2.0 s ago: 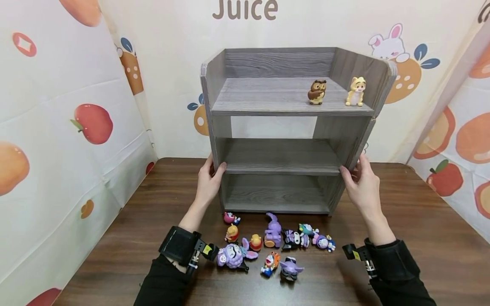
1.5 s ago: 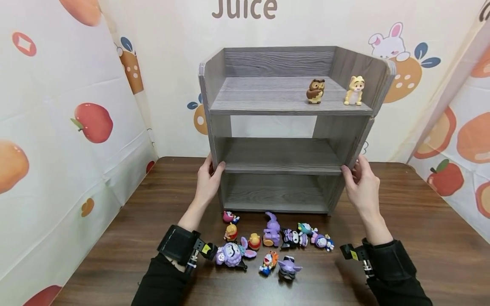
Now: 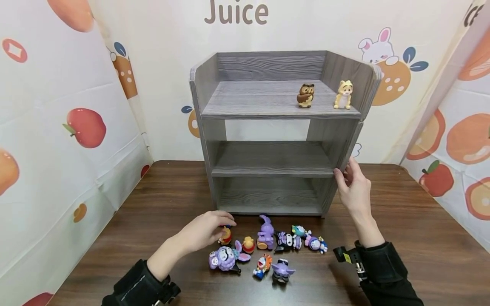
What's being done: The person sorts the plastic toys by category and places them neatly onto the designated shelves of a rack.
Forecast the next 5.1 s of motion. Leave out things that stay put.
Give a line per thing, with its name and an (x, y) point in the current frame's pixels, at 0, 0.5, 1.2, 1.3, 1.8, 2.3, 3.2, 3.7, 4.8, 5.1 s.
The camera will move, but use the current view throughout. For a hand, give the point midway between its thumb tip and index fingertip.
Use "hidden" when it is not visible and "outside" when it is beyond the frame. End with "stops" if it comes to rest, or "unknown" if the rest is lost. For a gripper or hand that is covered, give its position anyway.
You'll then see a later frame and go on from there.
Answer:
Winnie the Pooh figure holding Piglet: (225, 236) (225, 236) (224, 235) (225, 234) (229, 218) (246, 192) (259, 105) (264, 92) stops
left hand: (229, 231) (226, 238) (228, 236) (228, 234) (232, 215) (250, 187) (265, 99) (270, 85) (271, 81) (268, 79)

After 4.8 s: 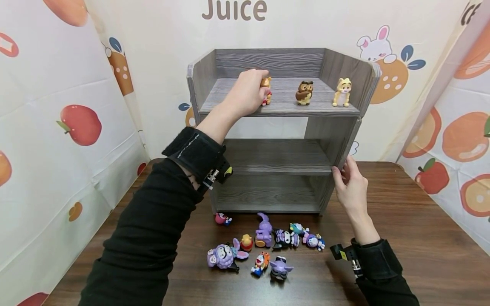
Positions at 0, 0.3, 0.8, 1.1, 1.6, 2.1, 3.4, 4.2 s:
left hand: (270, 78) (267, 77) (259, 82) (257, 131) (264, 195) (256, 233) (250, 242) (245, 235)

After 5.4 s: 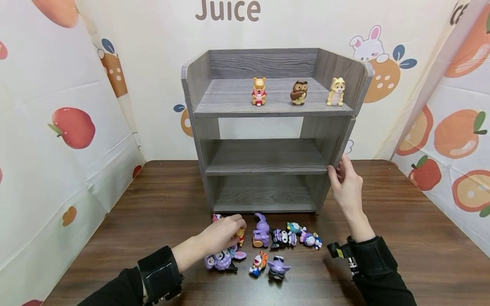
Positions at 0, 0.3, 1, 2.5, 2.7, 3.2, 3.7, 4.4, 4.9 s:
Winnie the Pooh figure in red shirt: (240, 236) (240, 227) (231, 188) (218, 91) (219, 92) (219, 93) (220, 94) (216, 91) (216, 91)
left hand: (241, 236) (242, 228) (233, 188) (218, 86) (218, 87) (215, 91) (216, 90) (222, 76) (241, 109)

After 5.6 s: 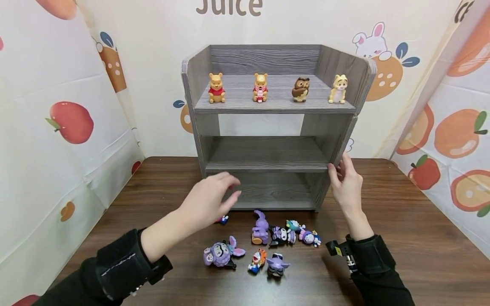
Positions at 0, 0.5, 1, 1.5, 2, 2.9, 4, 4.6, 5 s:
Kuromi figure in purple bunny costume: (220, 253) (220, 253) (221, 254) (222, 254) (226, 245) (239, 231) (229, 237) stops
left hand: (239, 191) (230, 235) (224, 260) (225, 263) (229, 252) (243, 233) (233, 241) stops

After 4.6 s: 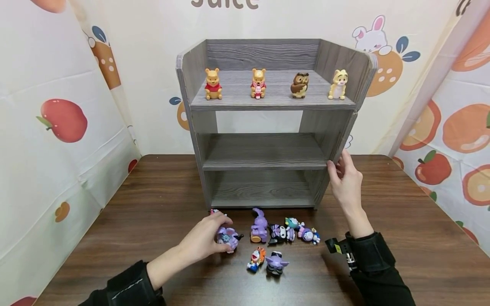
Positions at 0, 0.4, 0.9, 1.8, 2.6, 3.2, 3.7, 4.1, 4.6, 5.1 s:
Kuromi figure in purple bunny costume: (227, 239) (229, 239) (230, 238) (226, 196) (225, 148) (224, 147) (224, 147) (222, 147) stops
left hand: (231, 239) (231, 243) (229, 243) (227, 199) (226, 148) (225, 144) (223, 144) (224, 143) (224, 140) (232, 134)

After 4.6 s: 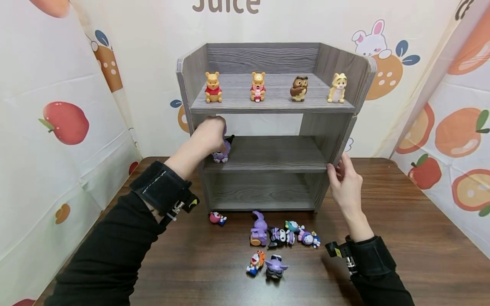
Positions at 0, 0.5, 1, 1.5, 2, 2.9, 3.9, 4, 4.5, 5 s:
purple Eeyore figure: (259, 230) (259, 230) (259, 230) (259, 230) (259, 230) (258, 233) (251, 228) stops
left hand: (224, 142) (231, 137) (257, 176) (257, 211) (260, 224) (256, 232) (248, 225) (248, 225) (251, 226) (253, 227)

